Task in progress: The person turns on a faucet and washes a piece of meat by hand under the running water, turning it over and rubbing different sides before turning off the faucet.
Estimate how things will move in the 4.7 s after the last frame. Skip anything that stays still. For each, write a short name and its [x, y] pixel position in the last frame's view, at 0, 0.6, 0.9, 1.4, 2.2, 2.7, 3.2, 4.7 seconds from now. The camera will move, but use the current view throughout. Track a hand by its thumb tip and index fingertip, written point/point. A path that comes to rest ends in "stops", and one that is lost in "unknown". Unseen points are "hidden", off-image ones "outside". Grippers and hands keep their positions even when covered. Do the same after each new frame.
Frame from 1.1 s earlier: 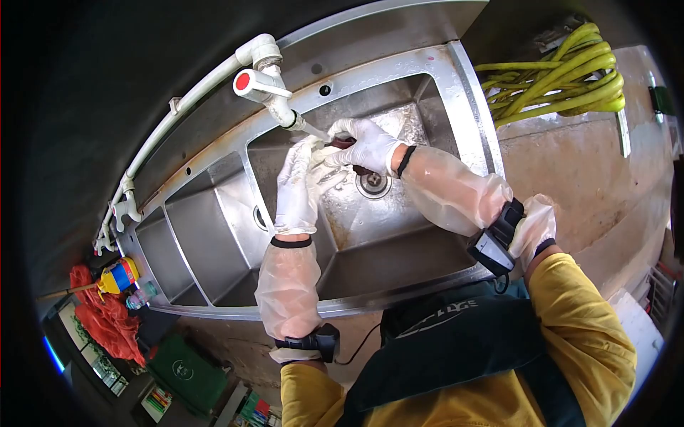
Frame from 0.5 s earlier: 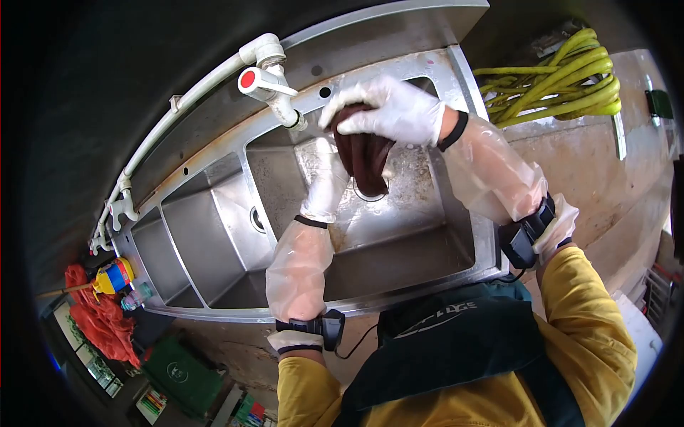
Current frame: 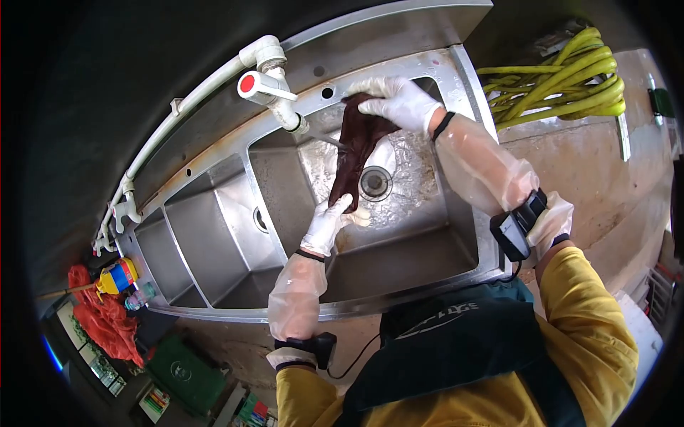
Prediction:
dark reddish-brown cloth-like piece: [356, 147] [348, 177] [350, 176] [362, 196] [377, 215] [362, 200] [379, 226] [384, 248]
left hand: [349, 198]/[356, 192] [323, 171]/[352, 164] [339, 171]/[351, 169] [351, 185]/[363, 183] [392, 228]/[383, 215] [369, 219]/[364, 205] [388, 233]/[375, 219] [379, 247]/[377, 235]
right hand: [364, 110]/[349, 94] [358, 173]/[340, 154] [369, 197]/[353, 186] [365, 164]/[349, 150] [390, 205]/[388, 192] [386, 212]/[367, 180] [389, 221]/[392, 216] [389, 264]/[391, 260]

